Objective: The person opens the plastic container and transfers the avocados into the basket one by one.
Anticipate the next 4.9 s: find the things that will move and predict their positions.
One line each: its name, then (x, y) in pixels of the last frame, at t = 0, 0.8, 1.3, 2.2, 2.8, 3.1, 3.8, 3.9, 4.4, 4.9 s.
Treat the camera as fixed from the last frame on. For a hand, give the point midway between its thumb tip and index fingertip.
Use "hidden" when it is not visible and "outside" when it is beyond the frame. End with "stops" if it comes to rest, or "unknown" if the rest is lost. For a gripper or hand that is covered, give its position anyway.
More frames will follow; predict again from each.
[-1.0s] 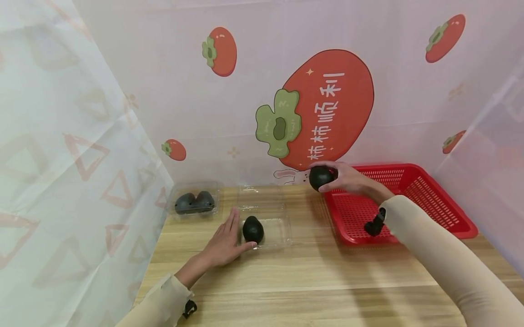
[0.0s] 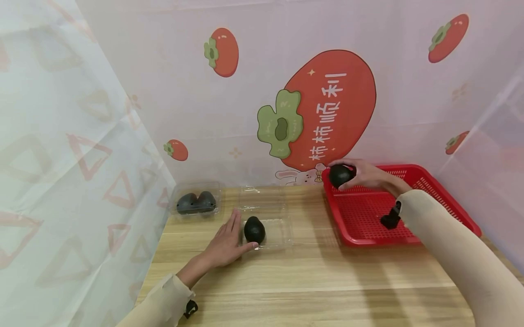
dark avocado: (341, 176) (350, 185) (348, 191) (345, 201) (345, 202) (345, 204) stops
right hand: (336, 178) (342, 189) (344, 195) (340, 206) (340, 205) (342, 201) (341, 193) (340, 192) (333, 186) (322, 190)

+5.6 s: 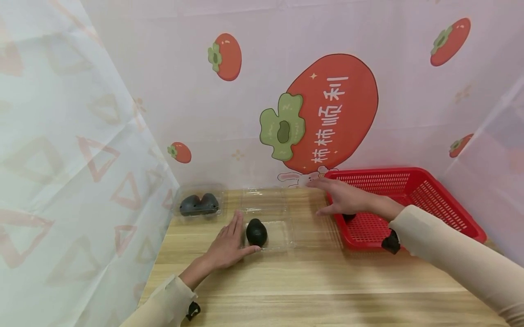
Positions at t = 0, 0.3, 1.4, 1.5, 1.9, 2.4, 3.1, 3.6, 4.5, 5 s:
right hand: (310, 201) (305, 204) (284, 218) (283, 219) (277, 222) (270, 224) (260, 228) (256, 231) stops

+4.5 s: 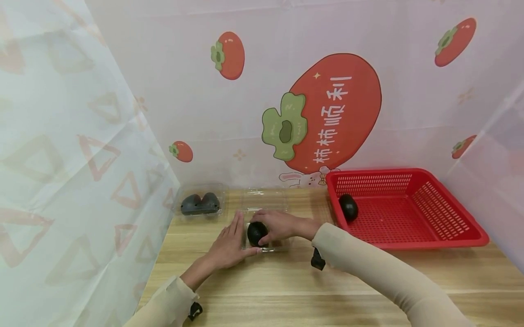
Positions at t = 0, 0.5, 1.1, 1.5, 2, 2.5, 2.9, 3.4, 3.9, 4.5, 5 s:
dark avocado: (258, 233) (260, 234) (266, 233) (266, 233) (266, 233) (265, 233) (266, 234) (266, 233) (267, 232) (267, 227) (267, 227)

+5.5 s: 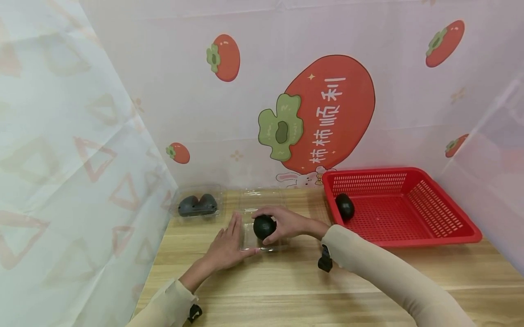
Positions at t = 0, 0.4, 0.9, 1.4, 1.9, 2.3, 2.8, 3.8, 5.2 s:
dark avocado: (264, 227) (265, 227) (268, 223) (274, 221) (281, 218) (289, 213) (301, 208) (326, 191) (361, 185)
right hand: (257, 233) (258, 232) (261, 228) (266, 227) (272, 224) (281, 218) (294, 213) (317, 195) (356, 189)

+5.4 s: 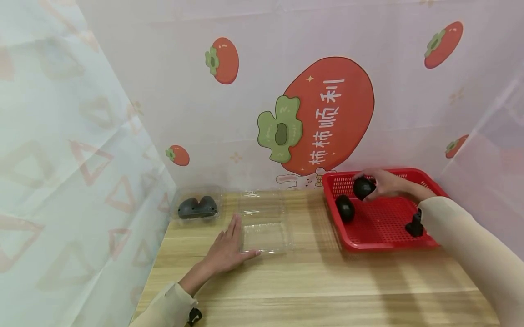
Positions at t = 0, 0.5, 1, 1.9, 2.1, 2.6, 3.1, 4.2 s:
dark avocado: (364, 188) (367, 192) (366, 197) (363, 204) stops
right hand: (359, 192) (363, 196) (363, 203) (360, 208) (360, 208) (360, 205) (357, 188) (318, 186)

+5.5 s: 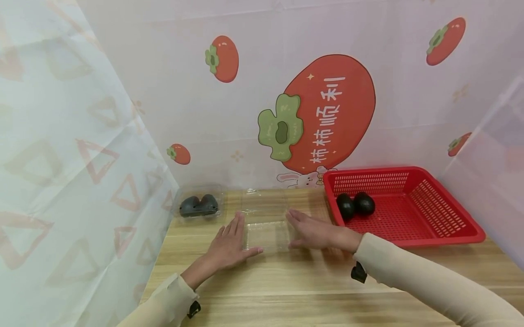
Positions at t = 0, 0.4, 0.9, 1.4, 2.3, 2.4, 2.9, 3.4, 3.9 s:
clear plastic clamshell container: (266, 225) (266, 227) (267, 230) (267, 236) (261, 241) (261, 241) (259, 247) (249, 252) (234, 255)
left hand: (251, 233) (253, 236) (259, 237) (273, 240) (271, 244) (271, 243) (269, 245) (254, 242) (234, 243)
right hand: (286, 231) (290, 228) (294, 229) (294, 231) (290, 232) (292, 234) (294, 239) (281, 237) (264, 237)

